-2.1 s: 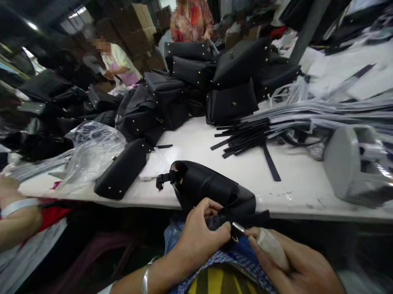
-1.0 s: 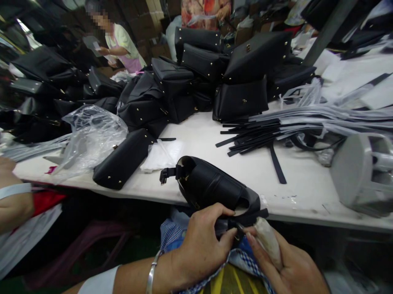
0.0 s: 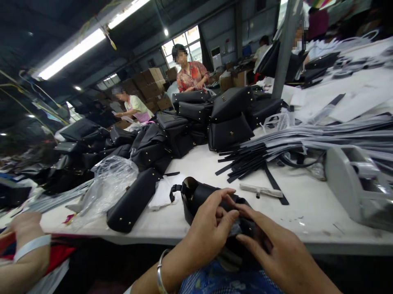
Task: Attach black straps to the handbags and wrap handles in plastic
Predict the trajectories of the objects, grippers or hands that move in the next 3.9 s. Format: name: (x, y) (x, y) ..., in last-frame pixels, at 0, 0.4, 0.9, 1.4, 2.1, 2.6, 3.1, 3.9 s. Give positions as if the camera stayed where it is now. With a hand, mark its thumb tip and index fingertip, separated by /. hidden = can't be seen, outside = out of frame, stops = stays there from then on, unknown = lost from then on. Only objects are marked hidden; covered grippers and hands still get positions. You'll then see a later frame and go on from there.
black leather handbag: (212, 204) (213, 206) (214, 200) (214, 200) (214, 200) (214, 200) (228, 201) (199, 205)
black strap in plastic sleeve: (233, 230) (231, 230) (217, 232) (215, 202) (233, 192) (217, 177) (200, 176) (184, 186)
left hand: (236, 212)/(235, 194) (225, 223)/(224, 192) (208, 261)/(214, 255) (218, 200)/(225, 205) (190, 265)/(197, 265) (176, 250)/(183, 250) (171, 215)/(171, 204) (136, 198)/(149, 179)
right hand: (245, 232)/(239, 209) (243, 231)/(235, 215) (245, 183)/(239, 178) (232, 214)/(227, 209) (232, 178)/(232, 173) (172, 244)/(171, 233) (183, 190)/(198, 183) (173, 196)/(187, 197)

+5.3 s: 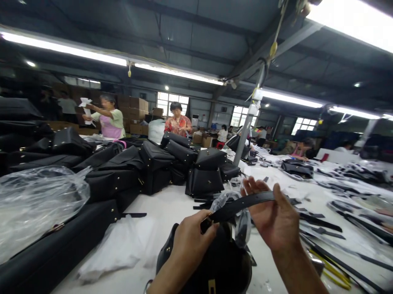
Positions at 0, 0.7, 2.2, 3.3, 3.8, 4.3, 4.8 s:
black leather handbag: (212, 261) (208, 270) (212, 268) (211, 270) (203, 258) (204, 269) (211, 264)
black strap in plastic sleeve: (255, 199) (233, 207) (247, 223) (231, 215) (210, 223) (190, 230) (201, 222)
left hand: (215, 225)/(217, 219) (215, 222)/(217, 210) (213, 225)/(216, 214) (193, 234)/(192, 218) (205, 241)/(200, 220) (192, 235)/(190, 222) (140, 244)/(140, 241)
right hand: (274, 182)/(259, 184) (228, 212)/(221, 215) (228, 223)/(222, 212) (224, 212)/(239, 227) (204, 231)/(202, 224) (205, 234)/(193, 236) (209, 226)/(200, 217)

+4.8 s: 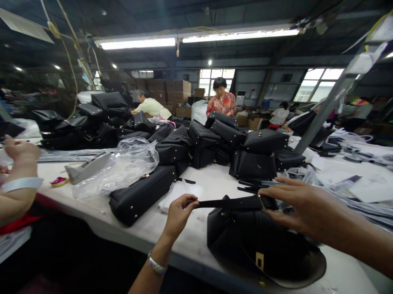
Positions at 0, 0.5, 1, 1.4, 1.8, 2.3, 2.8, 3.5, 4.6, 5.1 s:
black leather handbag: (261, 241) (261, 237) (260, 238) (255, 237) (258, 238) (260, 238) (262, 240) (264, 243) (269, 234) (284, 235)
black strap in plastic sleeve: (258, 201) (266, 194) (242, 205) (261, 203) (292, 201) (275, 187) (271, 188) (274, 190) (277, 190) (280, 190)
left hand: (198, 202)/(197, 199) (227, 207)/(229, 198) (236, 206)/(237, 203) (223, 206)/(223, 207) (231, 214)/(229, 199) (238, 217)/(235, 205) (240, 220)/(236, 205) (242, 225)/(238, 210) (232, 216)/(232, 206) unknown
right hand: (269, 206)/(257, 195) (258, 195)/(248, 186) (249, 209)/(243, 207) (256, 221)/(248, 214) unknown

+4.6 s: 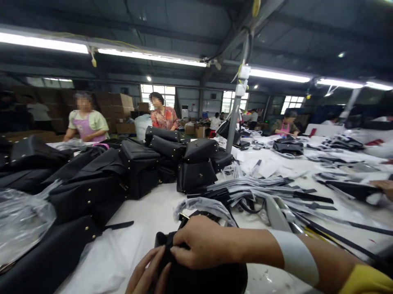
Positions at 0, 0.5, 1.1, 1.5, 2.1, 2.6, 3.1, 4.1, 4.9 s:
black leather handbag: (203, 270) (214, 265) (199, 286) (194, 291) outside outside outside outside outside
black strap in plastic sleeve: (206, 205) (206, 206) (208, 207) (203, 209) (198, 211) (194, 215) (195, 215) (211, 234) (211, 233)
right hand: (175, 254)/(181, 256) (181, 266)/(188, 264) (178, 260)/(184, 264) (177, 263)/(191, 273) (177, 266)/(191, 270) (171, 273)/(186, 279) (174, 257)/(188, 258) (171, 280)/(170, 288) (179, 277)/(174, 290)

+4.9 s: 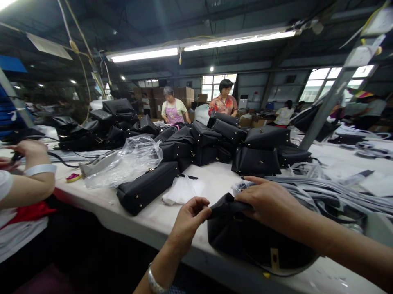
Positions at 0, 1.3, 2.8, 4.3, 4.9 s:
black leather handbag: (258, 237) (279, 229) (284, 239) (285, 237) (265, 228)
black strap in plastic sleeve: (286, 186) (327, 171) (327, 170) (318, 168) (293, 166)
left hand: (212, 208)/(207, 205) (270, 185)/(263, 197) (273, 192)/(268, 193) (263, 196)/(261, 191) (233, 198)/(229, 193)
right hand: (247, 207)/(242, 211) (286, 171)/(265, 178) (274, 192)/(252, 182) (233, 212)/(227, 200) (275, 250)/(262, 236)

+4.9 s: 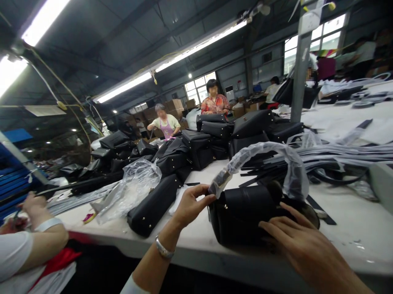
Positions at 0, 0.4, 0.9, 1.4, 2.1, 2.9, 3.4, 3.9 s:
black leather handbag: (255, 214) (266, 225) (267, 218) (282, 217) (281, 213) (273, 211) (271, 210) (270, 209)
black strap in plastic sleeve: (261, 149) (212, 166) (255, 156) (240, 158) (236, 158) (230, 158) (227, 160) (225, 161)
left hand: (218, 195)/(217, 191) (245, 199)/(239, 197) (271, 217)/(272, 215) (278, 217)/(273, 222) (283, 214)/(272, 209) (277, 221)/(267, 213) (269, 217)/(265, 213) (274, 220)/(267, 213)
right hand: (271, 232)/(256, 223) (257, 177)/(247, 178) (270, 190)/(259, 184) (292, 252)/(293, 239) (284, 227)/(279, 232) (274, 223)/(277, 236) (273, 219)/(274, 233) (270, 218)/(273, 227)

